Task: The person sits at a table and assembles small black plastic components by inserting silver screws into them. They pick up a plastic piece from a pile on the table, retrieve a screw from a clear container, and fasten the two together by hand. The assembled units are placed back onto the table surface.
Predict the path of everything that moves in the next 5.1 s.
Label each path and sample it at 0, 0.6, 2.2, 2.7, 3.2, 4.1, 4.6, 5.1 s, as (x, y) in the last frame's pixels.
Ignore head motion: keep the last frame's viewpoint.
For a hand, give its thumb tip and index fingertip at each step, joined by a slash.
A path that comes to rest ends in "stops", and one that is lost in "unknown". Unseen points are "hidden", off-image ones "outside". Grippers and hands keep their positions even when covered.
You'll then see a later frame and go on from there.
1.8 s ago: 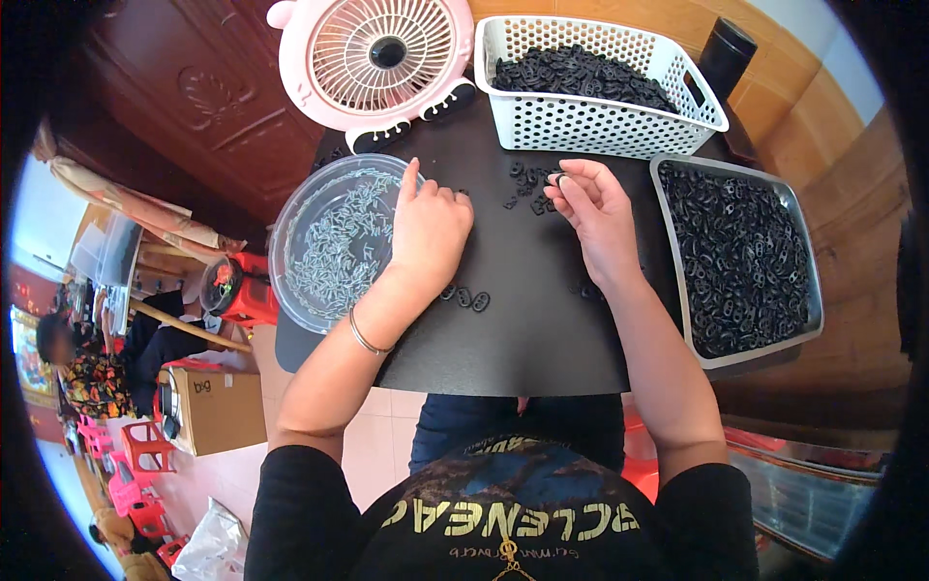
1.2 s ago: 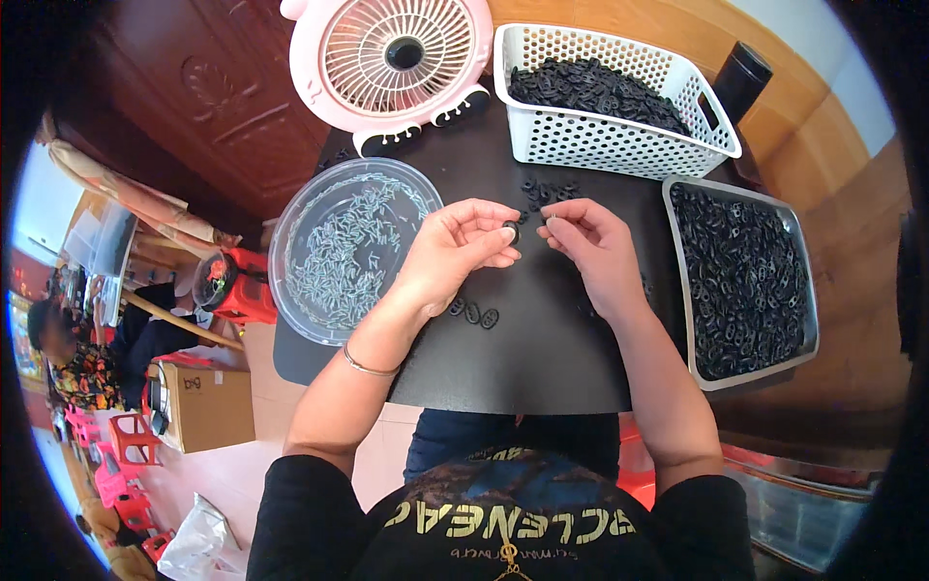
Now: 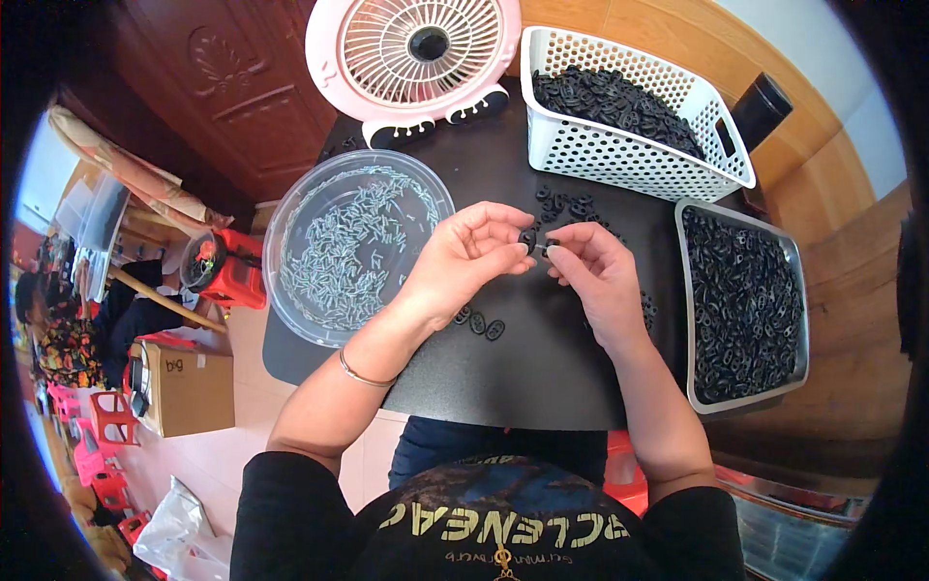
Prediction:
black oval plastic housing: (528, 241) (532, 243) (542, 247) (536, 256) (536, 258) stops
left hand: (522, 250)/(529, 224) (527, 248)/(535, 225) (531, 255)/(536, 240) (522, 246)/(527, 243) (521, 250)/(520, 249) stops
right hand: (554, 251)/(552, 241) (551, 256)/(551, 242) (547, 262)/(558, 248) (534, 276)/(538, 238) (530, 280)/(536, 245) stops

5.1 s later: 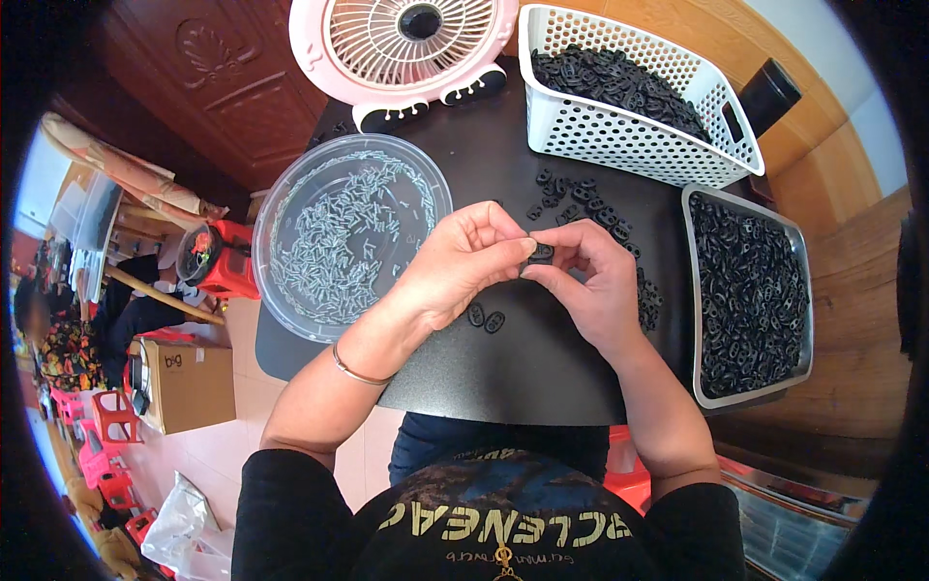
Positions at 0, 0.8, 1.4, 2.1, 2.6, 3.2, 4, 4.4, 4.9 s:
small black plastic insert: hidden hidden hidden hidden (496, 210) (500, 208) (546, 234) stops
small silver screw: hidden hidden hidden hidden hidden hidden (530, 224) (539, 239) (541, 239)
left hand: (529, 245)/(518, 241) (532, 249)/(519, 242) (532, 246)/(517, 239) (427, 168)/(433, 160) (399, 219)/(412, 210) (416, 210)/(417, 203) (521, 220)/(523, 211) (527, 233)/(523, 211) (528, 238)/(526, 217)
right hand: (529, 272)/(538, 236) (532, 273)/(542, 240) (532, 270)/(539, 237) (621, 134)/(621, 111) (589, 227)/(583, 215) (516, 214)/(509, 198) (566, 238)/(558, 230) (566, 244)/(557, 220) (560, 249)/(556, 230)

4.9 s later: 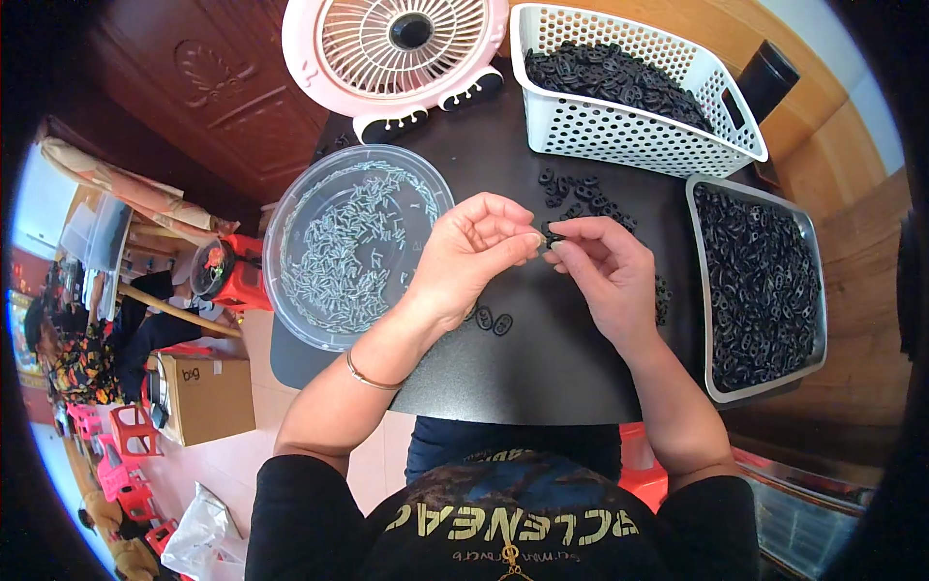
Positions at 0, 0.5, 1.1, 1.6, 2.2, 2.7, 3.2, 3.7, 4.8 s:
left hand: (530, 240)/(527, 219) (531, 242)/(523, 218) (536, 249)/(524, 229) (535, 237)/(527, 220) (531, 227)/(531, 260) (533, 229)/(532, 260) (536, 237)/(533, 251) (534, 247)/(530, 247) (531, 233)/(530, 227)

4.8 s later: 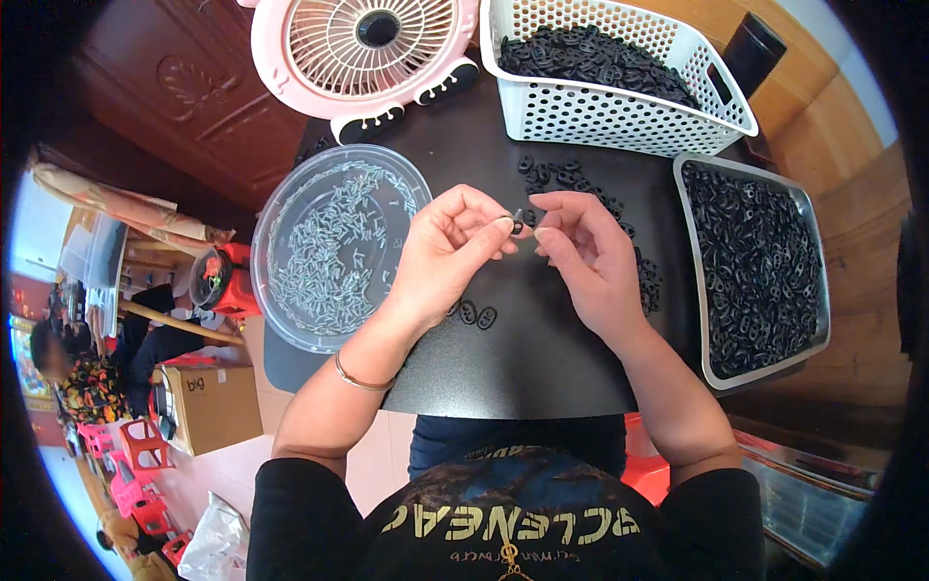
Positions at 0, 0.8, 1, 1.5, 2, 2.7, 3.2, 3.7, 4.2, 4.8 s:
small black plastic insert: (515, 225) (527, 233) (529, 236) (526, 226) (525, 229) (524, 230) (527, 237) (531, 236) (525, 227) (526, 236)
small silver screw: (520, 215) (536, 232) stops
left hand: (508, 223)/(507, 217) (519, 235)/(525, 220) (514, 242)/(521, 225) (515, 231)/(521, 215) (514, 232)/(522, 215) (516, 232)/(520, 216) (515, 234)/(524, 224) (517, 238)/(521, 223) (516, 228)/(521, 216) (510, 229)/(521, 219)
right hand: (543, 236)/(539, 211) (546, 236)/(550, 228) (543, 239)/(544, 236) (543, 232)/(536, 218) (549, 226)/(542, 231) (543, 233)/(541, 229) (546, 240)/(546, 227) (544, 237)/(545, 234) (552, 226)/(541, 214) (543, 238)/(534, 220)

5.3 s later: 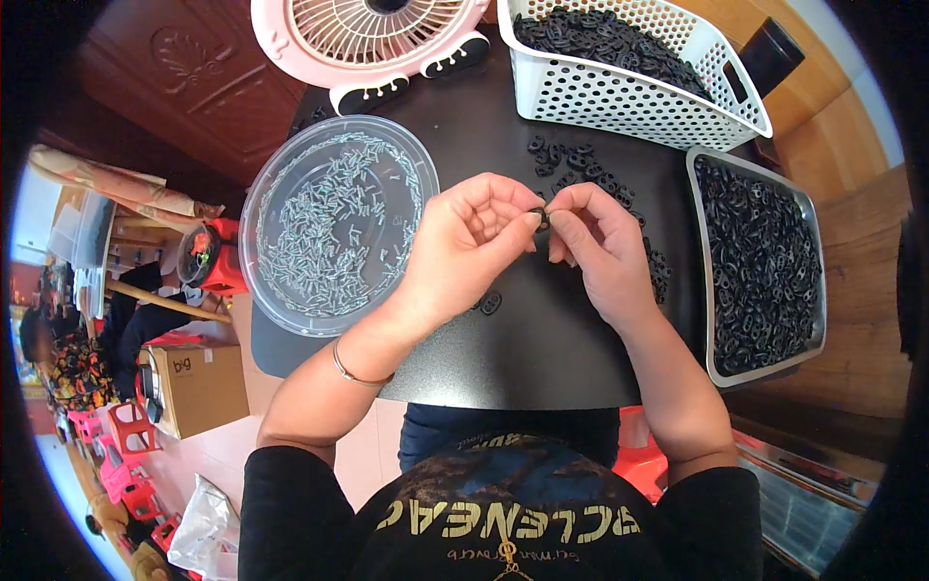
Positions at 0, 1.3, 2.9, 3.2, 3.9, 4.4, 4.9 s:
right hand: (554, 219)/(550, 216) (566, 216)/(560, 204) (565, 215)/(560, 194) (561, 216)/(556, 199) (552, 219)/(552, 212) (562, 214)/(556, 191) (556, 219)/(558, 209)

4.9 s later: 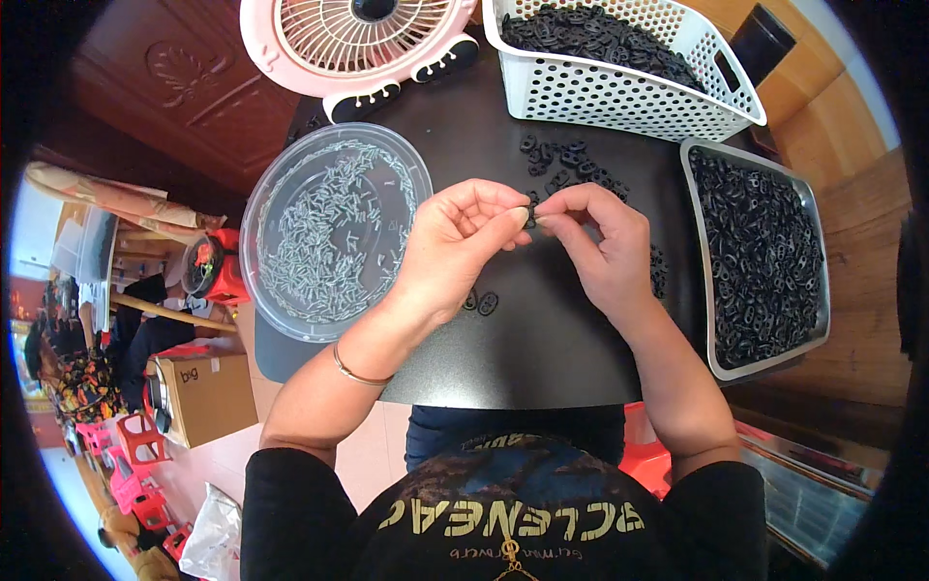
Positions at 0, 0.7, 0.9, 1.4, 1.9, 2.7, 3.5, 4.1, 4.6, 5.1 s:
small black plastic insert: (530, 216) (526, 206) (528, 215) (531, 218) (527, 211) (534, 216) (530, 209) (533, 214) (538, 199) (571, 180)
left hand: (521, 214)/(524, 204) (516, 206)/(520, 199) (518, 209)/(522, 201) (522, 220)/(525, 206) (519, 212)/(520, 199) (526, 217)/(527, 205) (517, 208)/(520, 194) (522, 215)/(524, 200) (528, 204)/(531, 188) (483, 315)/(492, 276)
right hand: (548, 217)/(551, 207) (554, 208)/(545, 190) (551, 217)/(544, 201) (553, 215)/(552, 205) (561, 207)/(551, 187) (550, 215)/(548, 210) (555, 207)/(542, 192) (549, 210)/(545, 206) (552, 200)/(550, 190) (583, 181)/(580, 179)

